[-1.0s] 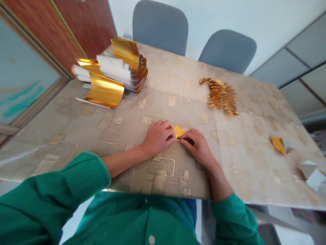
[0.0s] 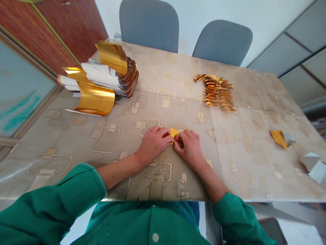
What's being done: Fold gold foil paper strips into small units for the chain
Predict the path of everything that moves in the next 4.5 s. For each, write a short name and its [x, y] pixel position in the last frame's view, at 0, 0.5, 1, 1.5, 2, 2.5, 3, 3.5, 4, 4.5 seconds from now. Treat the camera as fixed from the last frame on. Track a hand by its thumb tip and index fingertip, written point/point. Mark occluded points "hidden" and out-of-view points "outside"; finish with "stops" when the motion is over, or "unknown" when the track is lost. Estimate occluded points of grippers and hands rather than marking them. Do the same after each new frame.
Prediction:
left hand: [172, 142]/[170, 142] [169, 144]/[174, 143] [167, 139]/[171, 141] [163, 141]/[168, 141] [160, 138]/[163, 137] [170, 140]/[171, 140] [174, 140]/[171, 140] [168, 143]/[167, 145] [166, 148]/[169, 146] [165, 148]/[168, 147]
right hand: [176, 141]/[177, 142] [178, 141]/[176, 141] [175, 143]/[172, 141] [172, 147]/[167, 140] [172, 147]/[168, 140] [177, 142]/[173, 143] [179, 140]/[174, 140] [175, 143]/[172, 142] [173, 141]/[172, 140] [172, 138]/[175, 140]

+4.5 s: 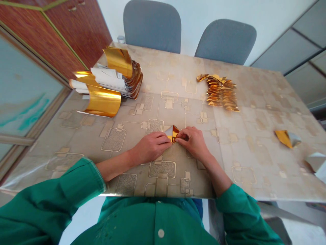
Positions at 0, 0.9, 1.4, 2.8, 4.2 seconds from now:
left hand: [169, 147]/[172, 146] [168, 147]/[173, 146] [168, 148]/[175, 145] [166, 147]/[175, 145] [167, 137]/[168, 136]
right hand: [176, 138]/[179, 139] [175, 137]/[179, 138] [178, 135]/[182, 133] [180, 135]/[178, 133] [176, 139]/[172, 138]

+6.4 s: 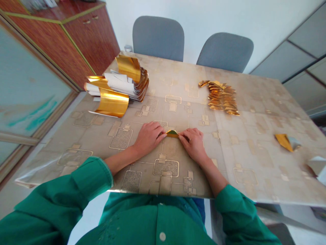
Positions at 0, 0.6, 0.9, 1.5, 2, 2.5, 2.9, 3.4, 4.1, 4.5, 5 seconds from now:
left hand: [166, 135]/[163, 134] [163, 131]/[158, 133] [163, 131]/[167, 128] [172, 157]/[180, 136] [170, 157]/[179, 136] [164, 156]/[174, 138] [164, 159]/[174, 139] [161, 161]/[168, 141] [159, 157]/[165, 142] [167, 145]/[173, 137] [165, 147]/[173, 137]
right hand: [179, 136]/[178, 138] [181, 135]/[180, 138] [181, 136]/[181, 137] [183, 134]/[181, 135] [178, 132]/[178, 134] [177, 133]/[177, 136] [174, 136]/[177, 136] [178, 135]/[178, 136] [176, 137]/[174, 136] [175, 136]/[175, 138] [173, 138]/[173, 139]

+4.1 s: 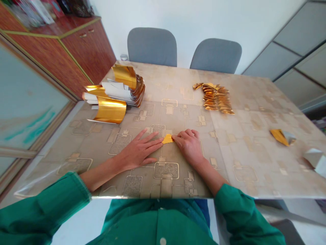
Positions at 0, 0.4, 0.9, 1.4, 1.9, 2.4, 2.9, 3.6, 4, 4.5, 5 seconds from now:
small folded gold foil piece: [168, 139] [171, 138] [171, 137] [169, 137] [168, 137] [168, 139] [173, 130] [178, 125] [179, 123] [176, 124] [176, 126]
left hand: [159, 160]/[164, 145] [166, 148]/[171, 140] [165, 150]/[171, 140] [162, 149]/[169, 142] [164, 151]/[171, 144] [159, 151]/[163, 142] [167, 129]/[172, 125] [176, 126]/[175, 126] [178, 128]/[178, 127] [177, 127]/[174, 127] [177, 130]/[174, 124]
right hand: [174, 140]/[173, 139] [173, 139]/[173, 141] [171, 141]/[172, 141] [168, 139]/[172, 141] [174, 138]/[172, 138] [177, 139]/[172, 139] [177, 135]/[174, 133] [175, 131]/[174, 133] [178, 129]/[176, 126] [177, 131]/[175, 123] [177, 133]/[175, 124]

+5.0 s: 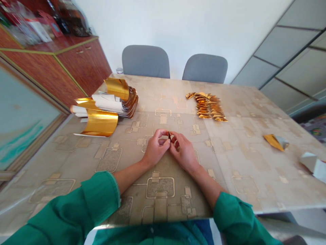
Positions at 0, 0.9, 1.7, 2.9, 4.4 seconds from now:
small folded gold foil piece: [170, 137] [170, 139] [172, 141] [171, 140] [210, 119]
left hand: [170, 140]/[168, 134] [169, 139]/[169, 138] [169, 143]/[167, 143] [167, 142]/[170, 138] [168, 141]/[172, 141]
right hand: [171, 143]/[168, 134] [173, 140]/[171, 143] [177, 142]/[175, 139] [176, 143]/[174, 142] [211, 120]/[211, 119]

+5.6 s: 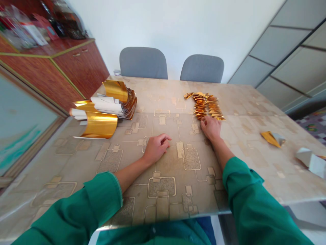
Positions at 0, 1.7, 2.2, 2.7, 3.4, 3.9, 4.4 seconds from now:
gold foil sheet with white back: [116, 91] hidden [109, 88] [97, 75] [173, 167] [173, 158] [172, 154]
right hand: [203, 122]/[201, 121] [181, 136]/[177, 137] [181, 136]/[177, 137] [181, 136]/[178, 137] [189, 135]/[184, 133] [182, 165]/[175, 157] [173, 148]/[176, 152]

